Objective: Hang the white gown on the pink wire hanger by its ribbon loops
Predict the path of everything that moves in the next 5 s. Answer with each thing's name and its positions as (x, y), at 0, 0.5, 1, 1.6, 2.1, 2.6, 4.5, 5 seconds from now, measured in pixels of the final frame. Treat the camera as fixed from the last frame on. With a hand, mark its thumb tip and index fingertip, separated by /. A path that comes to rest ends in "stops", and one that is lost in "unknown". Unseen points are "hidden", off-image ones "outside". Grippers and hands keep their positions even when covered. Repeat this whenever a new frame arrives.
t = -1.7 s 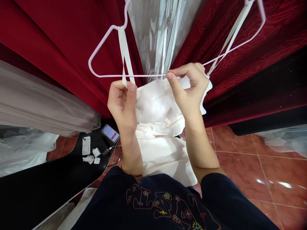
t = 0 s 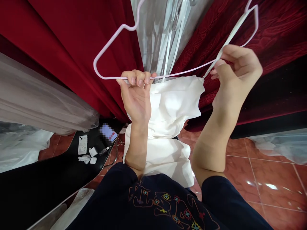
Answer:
pink wire hanger: (168, 76) (184, 76) (182, 76) (173, 78) (177, 77) (182, 78) (181, 77) (175, 76)
left hand: (118, 75)/(135, 88) (117, 70)/(130, 83) (117, 71)/(131, 83) (116, 91)/(125, 79) (131, 50)/(130, 52) unknown

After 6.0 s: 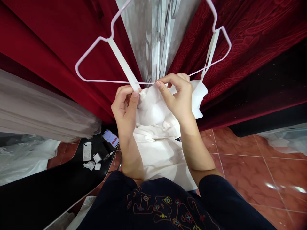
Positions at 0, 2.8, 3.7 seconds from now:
pink wire hanger: (153, 83) (165, 80) (167, 79)
left hand: (138, 91)/(142, 94) (115, 81)/(123, 86) (96, 81)/(88, 70)

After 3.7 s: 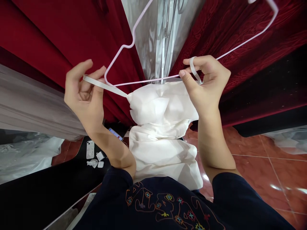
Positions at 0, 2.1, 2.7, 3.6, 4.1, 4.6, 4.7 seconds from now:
pink wire hanger: (173, 77) (175, 80) (170, 81) (164, 83) (160, 83) (170, 79) (171, 78)
left hand: (102, 78)/(94, 67) (99, 74)/(111, 90) (90, 82)/(115, 88) (18, 78)/(66, 20) (110, 86)/(126, 83) (116, 80)/(127, 86) (116, 80)/(126, 86)
right hand: (185, 73)/(187, 64) (261, 33)/(251, 37) (172, 80)/(177, 86) (170, 80)/(174, 85) (167, 80)/(170, 87) (218, 73)/(220, 65) (229, 74)/(233, 68)

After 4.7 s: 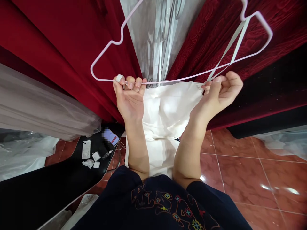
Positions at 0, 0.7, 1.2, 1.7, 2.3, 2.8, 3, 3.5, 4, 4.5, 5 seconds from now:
pink wire hanger: (168, 81) (167, 83) (173, 83) (173, 87) (177, 85) (175, 85) (175, 84) (169, 80) (163, 81) (160, 83) (160, 83)
left hand: (115, 81)/(124, 87) (112, 80)/(122, 86) (115, 80)/(124, 86) (116, 83)/(117, 76) (129, 73)/(114, 53) (124, 74)/(103, 59) (111, 81)/(99, 76) (118, 79)/(118, 75) (116, 80)/(113, 71) (114, 79)/(109, 72) (114, 80)/(112, 74)
right hand: (221, 79)/(225, 74) (289, 34)/(276, 6) (258, 74)/(232, 62) (254, 68)/(225, 80) (259, 67)/(224, 80) (244, 67)/(224, 80) (250, 66)/(223, 78) (235, 79)/(232, 62) (267, 55)/(270, 41) (214, 61)/(223, 34) (241, 20)/(238, 45)

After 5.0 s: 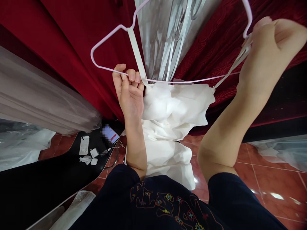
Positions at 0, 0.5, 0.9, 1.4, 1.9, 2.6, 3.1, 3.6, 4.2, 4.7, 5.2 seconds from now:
pink wire hanger: (173, 82) (173, 82) (174, 80) (176, 81) (186, 85) (184, 85) (179, 82) (181, 84) (183, 82) (194, 82) (195, 82)
left hand: (125, 75)/(124, 68) (127, 77)/(127, 71) (130, 78)/(131, 72) (133, 80)/(133, 73) (153, 87)/(162, 87) (127, 80)/(140, 73) (123, 77)/(136, 85) (123, 77)/(136, 87) (124, 78)/(135, 88) (127, 78)/(140, 85) (112, 77)/(108, 68)
right hand: (264, 23)/(257, 49) (260, 24)/(247, 34) (241, 58)/(240, 41) (235, 71)/(209, 71) (238, 77)/(224, 83) (243, 73)/(226, 77) (243, 83)/(230, 80) (244, 74)/(238, 79) unknown

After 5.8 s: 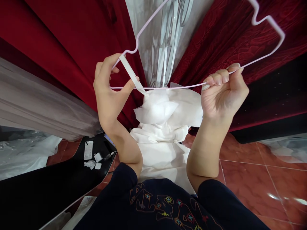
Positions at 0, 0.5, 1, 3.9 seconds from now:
left hand: (138, 78)/(127, 59) (141, 74)/(124, 35) (140, 58)/(131, 61) (116, 82)/(127, 91)
right hand: (240, 69)/(235, 72) (239, 68)/(234, 71) (238, 70)/(234, 71) (190, 89)/(188, 79)

